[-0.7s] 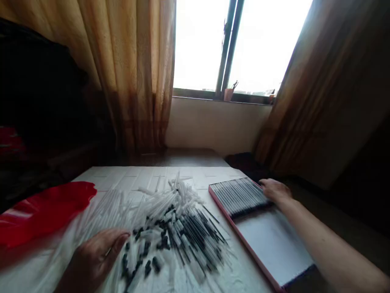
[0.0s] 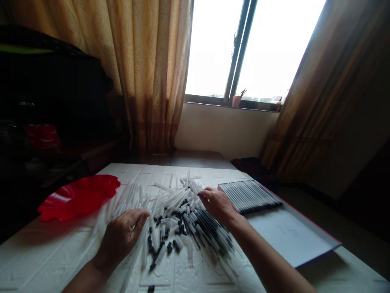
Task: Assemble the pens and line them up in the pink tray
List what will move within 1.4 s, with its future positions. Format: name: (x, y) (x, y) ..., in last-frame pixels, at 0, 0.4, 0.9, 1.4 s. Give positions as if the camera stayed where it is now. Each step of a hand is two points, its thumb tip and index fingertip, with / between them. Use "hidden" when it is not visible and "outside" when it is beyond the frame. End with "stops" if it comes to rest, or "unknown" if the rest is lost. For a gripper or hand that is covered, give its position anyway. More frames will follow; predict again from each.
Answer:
translucent pen barrel: hidden hidden (175, 210) (163, 220)
left hand: (147, 216)/(148, 216) (142, 211)/(144, 214) (144, 213)/(146, 218) (158, 227)/(163, 220)
right hand: (201, 196)/(197, 197) (175, 213)/(169, 209) (177, 209)/(171, 205) (170, 215)/(166, 216)

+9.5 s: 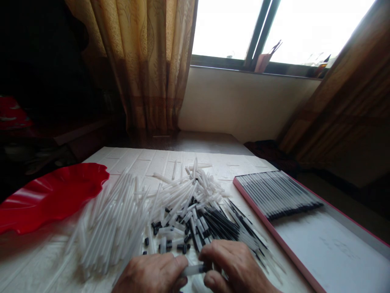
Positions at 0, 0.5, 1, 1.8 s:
translucent pen barrel: (191, 270) (191, 270) (190, 269) (157, 247)
small black pen plug: (206, 266) (204, 266) (202, 269) (164, 288)
right hand: (207, 278)/(204, 271) (206, 271)/(207, 273) (200, 272)/(207, 285) (192, 287)/(200, 284)

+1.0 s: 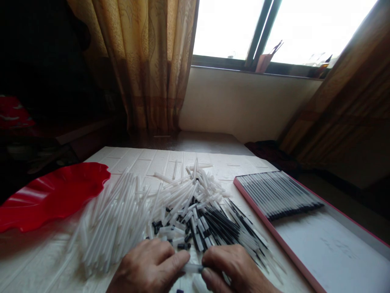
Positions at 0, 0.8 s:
translucent pen barrel: (191, 268) (158, 246)
small black pen plug: (202, 269) (164, 286)
right hand: (200, 271)/(207, 284) (192, 286)/(200, 283)

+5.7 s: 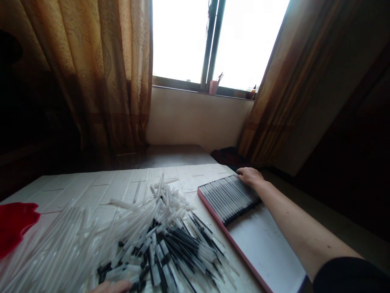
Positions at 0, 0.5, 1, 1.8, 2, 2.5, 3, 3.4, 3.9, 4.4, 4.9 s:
translucent pen barrel: hidden hidden hidden (139, 235) (136, 238) (118, 278) (99, 292) (114, 291) outside outside outside
black ink refill: hidden hidden hidden hidden hidden hidden hidden hidden (194, 240) (187, 292) (174, 287)

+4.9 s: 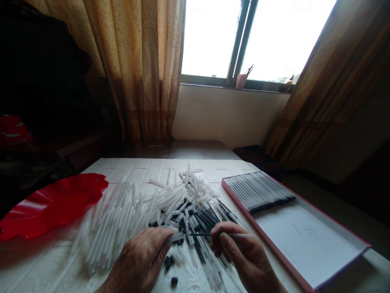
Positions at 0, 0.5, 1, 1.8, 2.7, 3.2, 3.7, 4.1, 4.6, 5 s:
translucent pen barrel: (174, 237) (174, 245) (177, 243) (179, 248) (182, 252) (183, 256) (186, 261) (183, 253) stops
black ink refill: (214, 234) (183, 241) hidden hidden hidden hidden hidden hidden hidden hidden
small black pen plug: (174, 282) (174, 282) (184, 265) (201, 238) (194, 248) (193, 252) (195, 260) (193, 251) stops
left hand: (170, 247)/(175, 236) (170, 253)/(178, 243) (171, 250)/(178, 243) (174, 253)/(181, 248) (177, 257)/(184, 249) (178, 261)/(185, 251) (180, 267)/(188, 258) (176, 259)/(184, 250) stops
right hand: (220, 235)/(209, 238) (185, 274)/(175, 246) (175, 270)/(178, 280) (201, 235)/(198, 236) (193, 250)/(191, 248) (194, 253)/(193, 255) (198, 250)/(203, 269) (199, 253)/(193, 254) stops

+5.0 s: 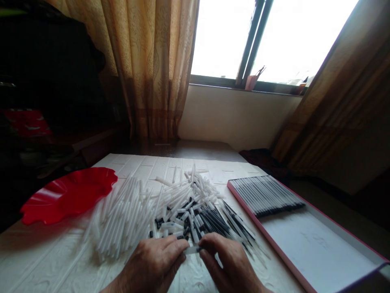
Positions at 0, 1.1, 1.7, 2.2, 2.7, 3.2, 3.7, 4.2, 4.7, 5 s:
translucent pen barrel: (190, 250) (192, 257) (190, 250) (191, 250) (186, 240) (154, 242) (152, 224) (155, 220) (164, 227) (171, 230)
small black pen plug: (200, 248) (200, 256) (200, 248) (200, 249) (208, 250) (153, 272) hidden hidden hidden hidden
left hand: (185, 255)/(191, 249) (186, 261)/(192, 256) (183, 254)/(191, 248) (184, 253)/(190, 247) (178, 241)/(181, 229) (166, 214)/(165, 209) (162, 212)/(163, 198) (163, 215)/(166, 205) (171, 225)/(176, 216) (176, 234)/(182, 224)
right hand: (203, 251)/(200, 253) (202, 253)/(205, 268) (204, 251)/(199, 251) (204, 253)/(201, 255) (215, 249)/(211, 250) (193, 265)/(189, 270) (194, 249)/(191, 245) (204, 244)/(199, 243) (209, 237)/(199, 235) (204, 255)/(200, 255)

